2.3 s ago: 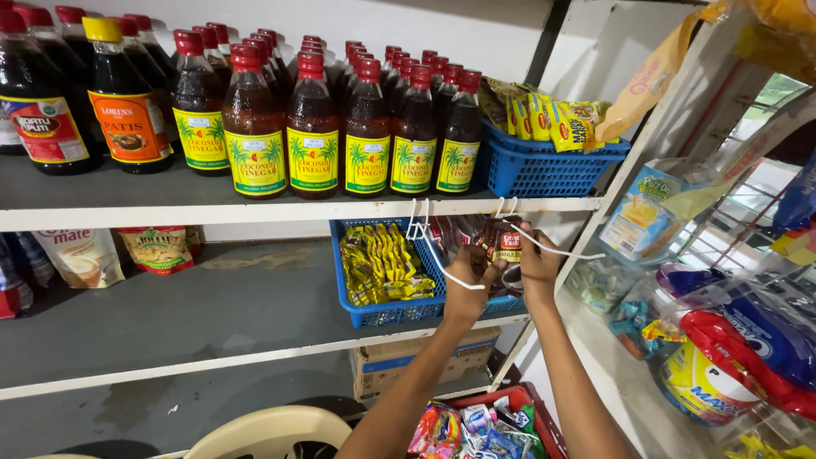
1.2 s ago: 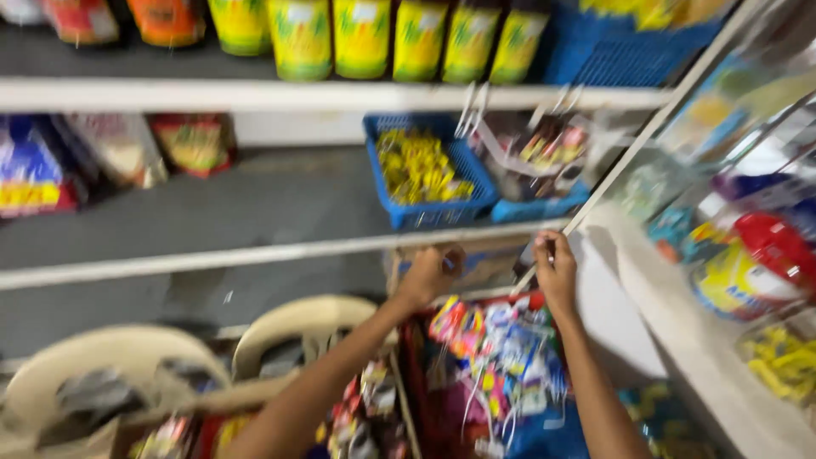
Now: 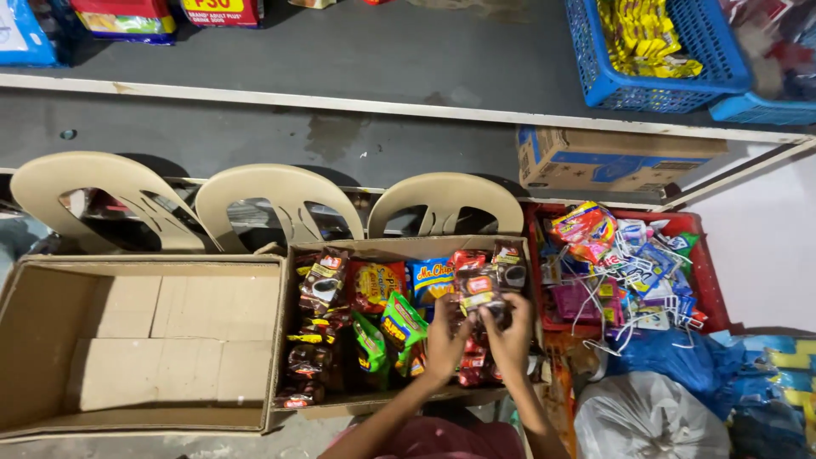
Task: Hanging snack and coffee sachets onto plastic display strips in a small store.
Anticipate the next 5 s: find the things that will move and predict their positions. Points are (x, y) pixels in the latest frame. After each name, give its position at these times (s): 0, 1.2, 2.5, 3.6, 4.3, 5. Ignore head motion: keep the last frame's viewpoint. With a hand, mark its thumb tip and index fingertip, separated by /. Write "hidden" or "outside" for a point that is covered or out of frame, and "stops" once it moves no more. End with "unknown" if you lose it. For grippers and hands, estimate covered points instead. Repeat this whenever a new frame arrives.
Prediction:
brown Great Taste coffee sachet: (478, 296) (487, 319) (593, 308) (592, 357) (704, 324) outside
left hand: (474, 318)/(459, 301) (464, 305)/(441, 275) (567, 324)/(551, 295) (584, 324)/(572, 316) (704, 306)/(721, 274) outside
right hand: (482, 311)/(505, 296) (499, 342)/(525, 315) (607, 354)/(621, 356) (633, 381)/(616, 342) (747, 347)/(742, 313) outside

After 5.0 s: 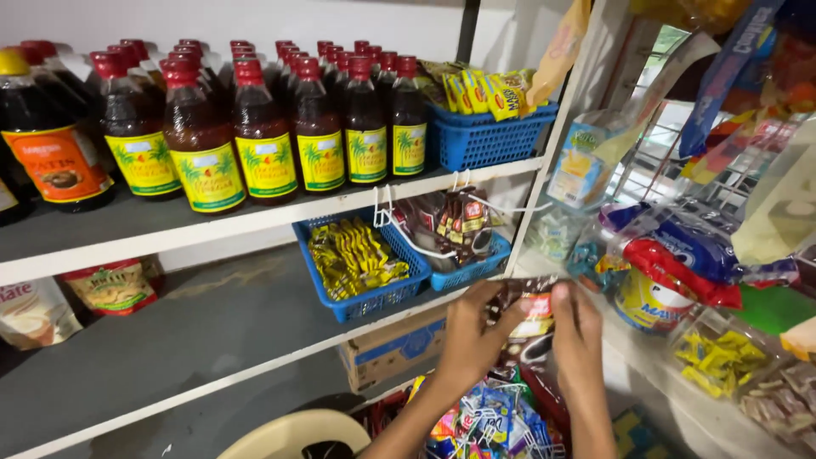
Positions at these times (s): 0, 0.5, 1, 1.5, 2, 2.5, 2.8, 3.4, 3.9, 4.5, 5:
brown Great Taste coffee sachet: (533, 321) (559, 238) (519, 234) (486, 221) (482, 221) (487, 227) stops
left hand: (528, 302)/(515, 293) (551, 220)/(534, 212) (514, 228)/(496, 215) (486, 238)/(465, 229) (482, 241)/(457, 230) (467, 285)/(448, 266) (437, 329)/(423, 311) outside outside outside outside
right hand: (562, 287)/(547, 294) (579, 202)/(568, 205) (530, 211)/(524, 210) (499, 198)/(489, 208) (502, 201)/(493, 207) (515, 231)/(508, 231) (513, 278)/(509, 275) outside outside outside outside

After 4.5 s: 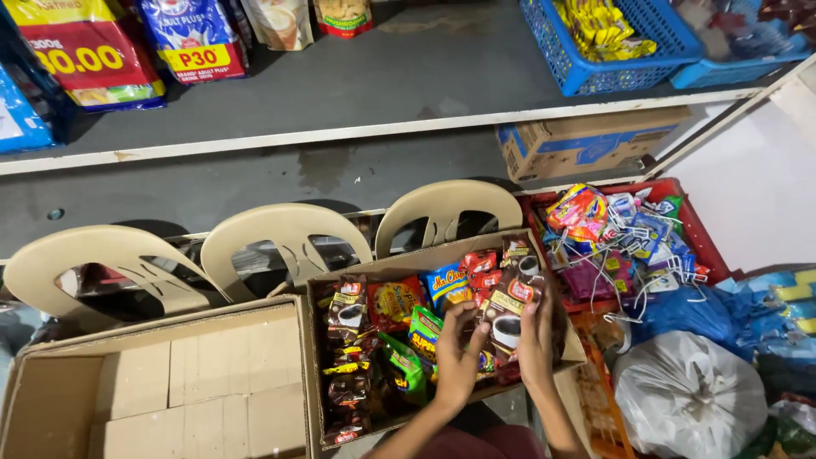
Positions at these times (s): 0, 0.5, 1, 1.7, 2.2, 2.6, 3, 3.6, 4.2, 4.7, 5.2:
brown Great Taste coffee sachet: (509, 316) (538, 291) (610, 271) outside outside outside outside outside outside outside outside
left hand: (487, 327)/(475, 308) (517, 316)/(509, 288) (588, 283)/(580, 254) outside/(802, 182) outside outside outside outside outside outside (771, 99)/(749, 97)
right hand: (532, 303)/(546, 279) (541, 308)/(566, 276) (623, 288)/(625, 267) outside outside outside outside outside outside outside outside

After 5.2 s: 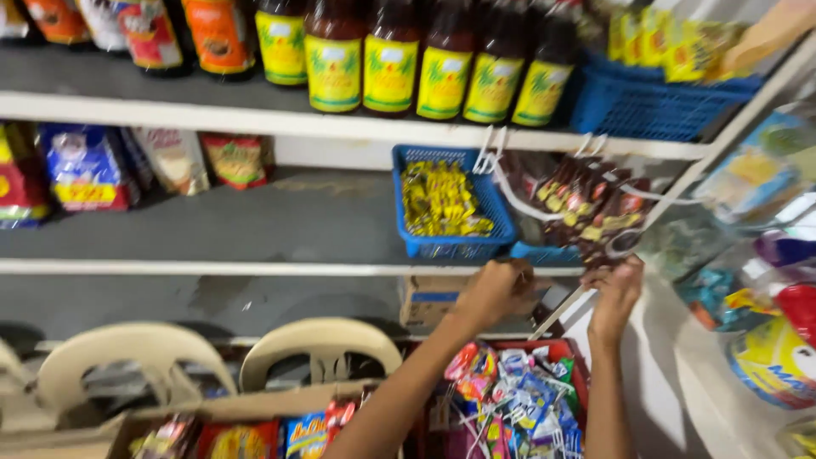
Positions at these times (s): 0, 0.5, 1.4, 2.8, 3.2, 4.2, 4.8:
brown Great Taste coffee sachet: hidden hidden (375, 399) (276, 436) (279, 438) (300, 454) (306, 456)
left hand: (535, 284)/(524, 279) (405, 386)/(404, 381) outside (246, 453)/(252, 438) (244, 453)/(252, 452) outside/(285, 458) (272, 437)/(276, 435)
right hand: (626, 268)/(622, 253) (442, 378)/(444, 369) (356, 414)/(397, 396) outside/(275, 438) outside/(279, 446) (297, 453)/(307, 435) (318, 442)/(316, 429)

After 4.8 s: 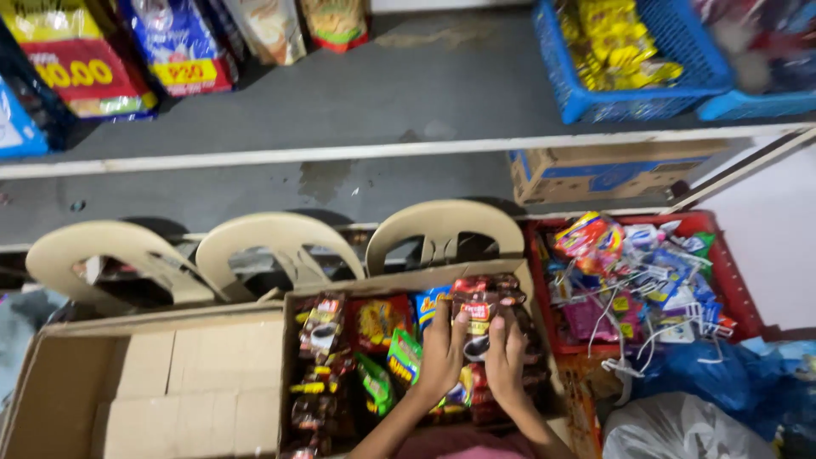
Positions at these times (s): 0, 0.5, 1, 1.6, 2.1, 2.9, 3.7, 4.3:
brown Great Taste coffee sachet: (476, 326) (563, 303) outside outside outside outside outside outside
left hand: (465, 314)/(462, 311) (550, 283)/(548, 276) (770, 248)/(760, 241) outside outside outside outside outside
right hand: (499, 318)/(489, 306) (573, 293)/(562, 280) (812, 259)/(789, 253) outside outside outside outside outside

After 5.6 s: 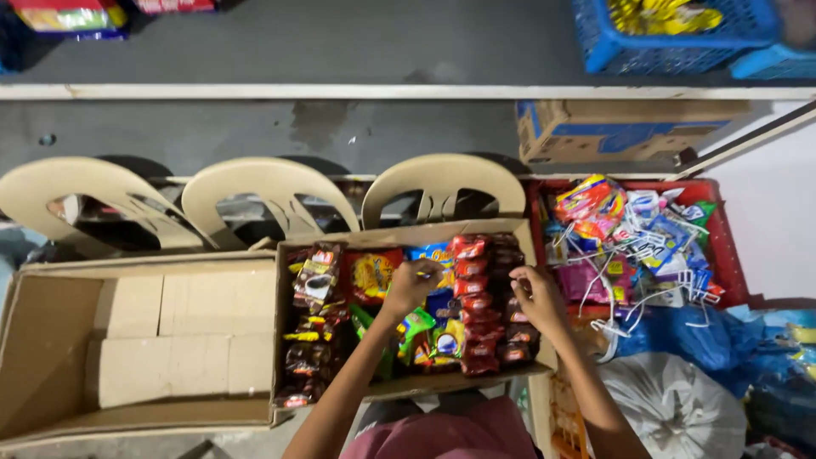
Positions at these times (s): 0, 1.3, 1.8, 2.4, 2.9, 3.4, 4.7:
brown Great Taste coffee sachet: (515, 353) (522, 357) (544, 333) (610, 311) (680, 237) (752, 221) outside
left hand: (443, 276)/(442, 270) (519, 354)/(524, 333) (557, 338)/(547, 308) (626, 273)/(617, 277) (710, 242)/(689, 217) (785, 230)/(764, 205) outside
right hand: (514, 282)/(514, 273) (537, 352)/(539, 349) (575, 317)/(574, 318) (657, 281)/(658, 277) (692, 259)/(685, 243) (777, 229)/(768, 213) outside

